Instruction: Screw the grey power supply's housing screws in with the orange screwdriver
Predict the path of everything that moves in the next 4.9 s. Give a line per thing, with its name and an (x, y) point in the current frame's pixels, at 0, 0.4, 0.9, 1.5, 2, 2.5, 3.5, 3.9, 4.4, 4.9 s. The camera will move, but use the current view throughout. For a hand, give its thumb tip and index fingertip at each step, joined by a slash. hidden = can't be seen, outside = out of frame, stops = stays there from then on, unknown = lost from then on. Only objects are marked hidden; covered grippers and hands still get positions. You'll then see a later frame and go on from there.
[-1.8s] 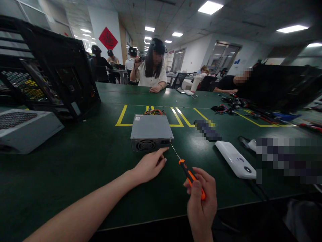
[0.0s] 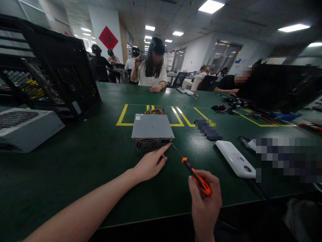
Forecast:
orange and black screwdriver: (192, 170) (191, 171) (192, 170) (190, 171) (190, 171) (193, 170) (191, 169) (192, 170) (191, 171) (180, 167)
left hand: (166, 159)/(171, 143) (166, 159)/(172, 143) (167, 159)/(172, 143) (167, 160)/(172, 143) (167, 159)/(171, 143) (167, 160)/(172, 143) (167, 159)/(172, 142) (167, 157)/(169, 142) (168, 158)/(171, 153) (162, 152)/(165, 146)
right hand: (190, 178)/(195, 174) (190, 176)/(197, 172) (193, 176)/(195, 171) (192, 175)/(193, 170) (196, 175)/(194, 168) (193, 178)/(203, 172) (190, 178)/(196, 171) (193, 180)/(199, 175) (192, 181)/(199, 175) (181, 177)/(183, 170)

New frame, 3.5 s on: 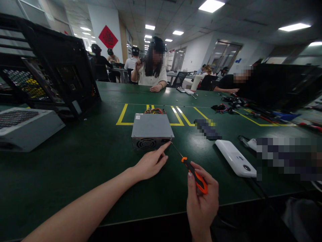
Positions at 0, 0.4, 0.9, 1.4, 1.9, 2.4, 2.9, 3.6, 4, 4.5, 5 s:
orange and black screwdriver: (190, 168) (192, 169) (191, 170) (179, 166) (175, 171) (176, 169) (178, 169) (175, 170) (173, 171) stops
left hand: (167, 158)/(171, 141) (167, 157)/(169, 141) (167, 157)/(171, 152) (162, 151)/(165, 145) (162, 151)/(165, 146) (161, 151)/(164, 147) (162, 151)/(164, 147) (162, 145)/(164, 150) stops
right hand: (189, 177)/(196, 170) (193, 178)/(198, 173) (192, 179)/(199, 174) (180, 176)/(182, 169) (174, 179)/(178, 171) (174, 177)/(180, 170) (176, 179)/(180, 172) (175, 179)/(176, 173) (172, 179)/(173, 175) stops

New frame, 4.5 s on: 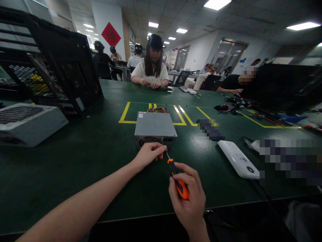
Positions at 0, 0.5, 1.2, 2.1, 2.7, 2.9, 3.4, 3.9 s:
orange and black screwdriver: (175, 171) (175, 172) (178, 170) (181, 168) (185, 165) (180, 163) (178, 171) (178, 168)
left hand: (167, 147)/(167, 152) (167, 146)/(168, 150) (167, 146)/(170, 149) (165, 149)/(169, 144) (165, 149)/(168, 146) (165, 149)/(169, 145) (170, 151)/(171, 157) (166, 147)/(172, 147)
right hand: (174, 180)/(173, 177) (174, 179)/(175, 175) (175, 175)/(181, 172) (180, 174)/(191, 168) (184, 173)/(195, 167) (181, 169)/(193, 163) (183, 178)/(190, 171) (179, 173)/(178, 169)

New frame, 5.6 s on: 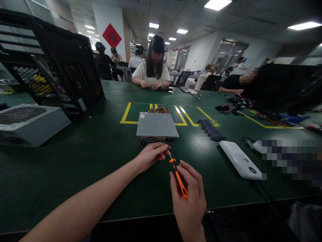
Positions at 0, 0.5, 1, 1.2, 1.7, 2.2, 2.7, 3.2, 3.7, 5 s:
orange and black screwdriver: (176, 171) (178, 170) (178, 170) (180, 169) (181, 169) (182, 170) (182, 169) (184, 172) (182, 171) (176, 171)
right hand: (174, 174)/(178, 166) (179, 176)/(180, 166) (178, 177)/(183, 164) (177, 174)/(183, 168) (181, 175)/(182, 167) (179, 173)/(184, 164) (183, 173)/(186, 164) (183, 177)/(185, 168) (181, 175)/(183, 167) (174, 178)/(175, 172)

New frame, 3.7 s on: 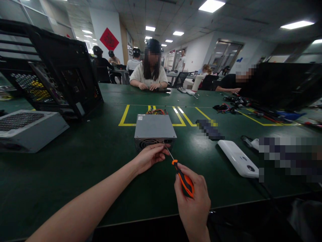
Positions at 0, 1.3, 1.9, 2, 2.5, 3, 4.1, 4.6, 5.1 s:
left hand: (164, 146)/(169, 145) (166, 147)/(169, 149) (164, 148)/(170, 144) (164, 148)/(169, 144) (165, 147)/(170, 144) (157, 146)/(163, 139) (156, 144)/(162, 137) (157, 144)/(162, 138) (160, 151)/(169, 143)
right hand: (179, 176)/(181, 168) (172, 179)/(173, 173) (173, 179)/(173, 175) (174, 179)/(173, 174) (174, 180)/(172, 175) (177, 179)/(175, 177) (181, 175)/(185, 164) (184, 173)/(184, 165) (179, 177)/(179, 170)

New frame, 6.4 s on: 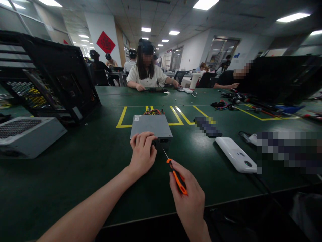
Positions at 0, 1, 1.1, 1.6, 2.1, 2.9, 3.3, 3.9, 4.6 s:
orange and black screwdriver: (174, 170) (188, 168) stops
left hand: (152, 146)/(157, 139) (152, 145)/(157, 139) (152, 145)/(157, 139) (152, 145)/(157, 139) (152, 145)/(157, 139) (155, 148)/(160, 143) (164, 156)/(166, 141) stops
right hand: (174, 175)/(172, 165) (184, 176)/(191, 171) (184, 176)/(190, 171) (184, 177)/(185, 173) (184, 177)/(188, 166) (184, 175)/(186, 165) (187, 172)/(191, 162) (186, 171)/(184, 164) (185, 171)/(186, 166)

